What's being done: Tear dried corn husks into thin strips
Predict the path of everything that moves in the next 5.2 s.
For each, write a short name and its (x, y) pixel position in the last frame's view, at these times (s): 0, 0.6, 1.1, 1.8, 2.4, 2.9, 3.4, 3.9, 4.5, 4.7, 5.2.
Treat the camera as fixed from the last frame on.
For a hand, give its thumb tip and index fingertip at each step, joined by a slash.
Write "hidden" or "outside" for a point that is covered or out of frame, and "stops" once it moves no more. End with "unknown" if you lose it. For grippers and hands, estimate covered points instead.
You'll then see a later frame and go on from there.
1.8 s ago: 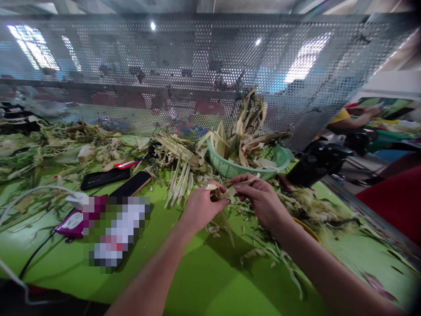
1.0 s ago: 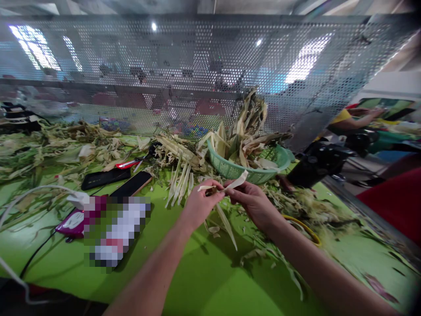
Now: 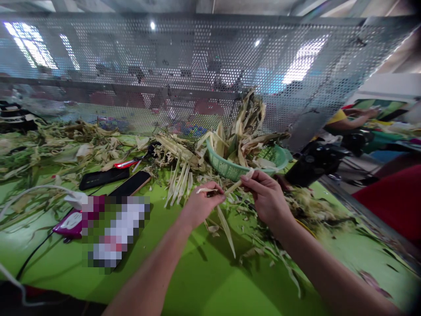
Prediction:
knotted pale corn husk strips: (223, 194) (223, 192) (219, 188) (215, 188) (218, 189) (212, 185) (214, 186) (223, 187) (211, 185) (217, 189) (220, 185)
left hand: (227, 197)/(226, 197) (227, 193)/(227, 197) (223, 187)/(220, 189) (218, 184)/(211, 185) (222, 187)/(219, 188) (215, 183)/(209, 180) (219, 186)/(214, 182) (227, 193)/(222, 188) (214, 187)/(211, 184) (216, 193)/(219, 192) (221, 191)/(223, 193)
right hand: (241, 176)/(249, 183) (242, 175)/(235, 174) (223, 196)/(224, 195) (228, 190)/(224, 185) (227, 192)/(226, 192) (224, 199)/(212, 197) (223, 202)/(218, 200) (229, 187)/(231, 188) (224, 196)/(225, 194) (225, 194)/(223, 193) (228, 189)/(231, 179)

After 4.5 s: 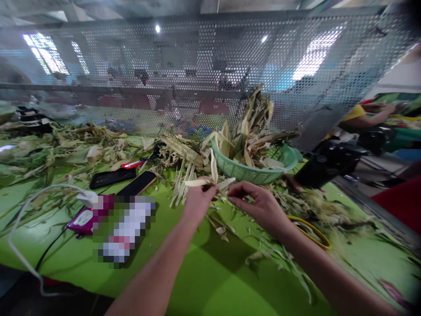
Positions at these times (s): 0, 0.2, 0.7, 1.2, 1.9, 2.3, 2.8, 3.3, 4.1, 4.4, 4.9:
knotted pale corn husk strips: (216, 186) (222, 190) (225, 186) (225, 189) (226, 194) stops
left hand: (219, 187)/(217, 185) (222, 194)/(225, 192) (227, 191)/(229, 194) (228, 190)/(228, 193) (229, 204)/(231, 207) (228, 194)/(233, 206) (229, 197)/(231, 208) (227, 203)/(227, 196) (231, 199)/(227, 196) (229, 198)/(227, 196) (233, 197)/(228, 196)
right hand: (229, 196)/(230, 194) (230, 195)/(228, 194) (234, 190)/(237, 180) (234, 185)/(232, 186) (228, 196)/(230, 197) (231, 196)/(227, 187) (234, 194)/(233, 192) (234, 195)/(235, 198) (239, 191)/(239, 195) (240, 192)/(239, 196) (237, 195)/(235, 197)

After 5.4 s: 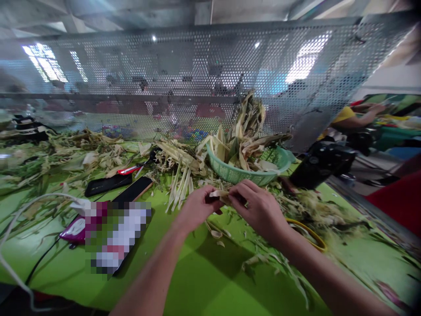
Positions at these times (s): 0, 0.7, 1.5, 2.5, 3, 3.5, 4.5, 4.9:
knotted pale corn husk strips: (222, 196) (220, 190) (216, 190) (218, 189) (215, 188) (218, 186) (216, 187) (221, 187)
left hand: (229, 200)/(223, 198) (220, 196)/(222, 193) unknown
right hand: (232, 194)/(231, 197) (226, 190)/(224, 194) (226, 191)/(219, 193) (217, 197)/(219, 187) (221, 188)/(223, 185) (225, 186)/(225, 174) (226, 186)/(223, 178) (225, 182)/(224, 181)

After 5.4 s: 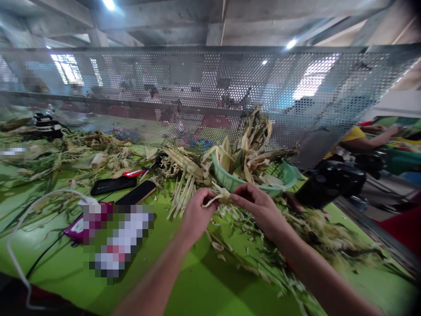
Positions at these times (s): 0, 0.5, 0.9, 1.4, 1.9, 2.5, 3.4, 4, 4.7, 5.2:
knotted pale corn husk strips: (223, 197) (229, 196) (228, 196) (223, 198) (224, 199) (232, 205) (223, 206) (223, 209) (222, 207) (221, 202)
left hand: (220, 201)/(218, 202) (220, 206)/(229, 196) (226, 208)/(225, 194) (228, 206)/(227, 201) (222, 196)/(224, 196) (239, 219)/(242, 218) (226, 204)/(224, 205) (221, 209)/(224, 207) (220, 208)/(219, 205) (221, 199)/(222, 204)
right hand: (231, 194)/(235, 195) (227, 199)/(228, 196) (226, 199)/(228, 197) (229, 197)/(229, 192) (234, 193)/(236, 198) (232, 196)/(234, 200) (227, 201)/(227, 203) (223, 210)/(221, 205) (225, 208)/(228, 206) (227, 203)/(226, 199)

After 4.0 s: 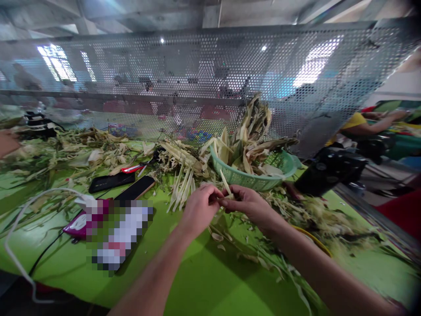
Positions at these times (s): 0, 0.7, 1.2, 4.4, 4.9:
knotted pale corn husk strips: (222, 201) (221, 199) (219, 193) (209, 196) (210, 196)
left hand: (220, 201)/(223, 198) (218, 200)/(218, 197) (220, 191)/(221, 196) (214, 189)/(212, 198) (215, 191)/(212, 198)
right hand: (221, 202)/(220, 197) (224, 199)/(227, 197) (225, 194)/(225, 190) unknown

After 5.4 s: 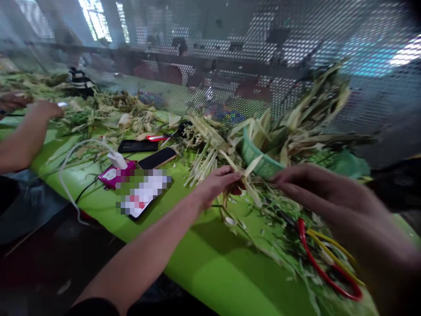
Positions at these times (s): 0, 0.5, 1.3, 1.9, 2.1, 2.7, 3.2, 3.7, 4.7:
knotted pale corn husk strips: (243, 176) (247, 180) (244, 180) (252, 185) (252, 185) (260, 195) (246, 177) (244, 179) (245, 176)
left hand: (247, 173)/(244, 179) (248, 174)/(248, 180) (250, 174)/(244, 180) (256, 182)/(255, 189) (261, 187)/(260, 194) (270, 206)/(260, 210) (249, 174)/(250, 174) (250, 174)/(246, 178) (250, 173)/(240, 174)
right hand: (287, 190)/(283, 186) (249, 191)/(245, 194) (256, 186)/(255, 192) (263, 175)/(264, 181) (260, 179)/(257, 173) (260, 178)/(262, 181) (255, 180)/(250, 186) (253, 181)/(253, 190) (243, 189)/(248, 191)

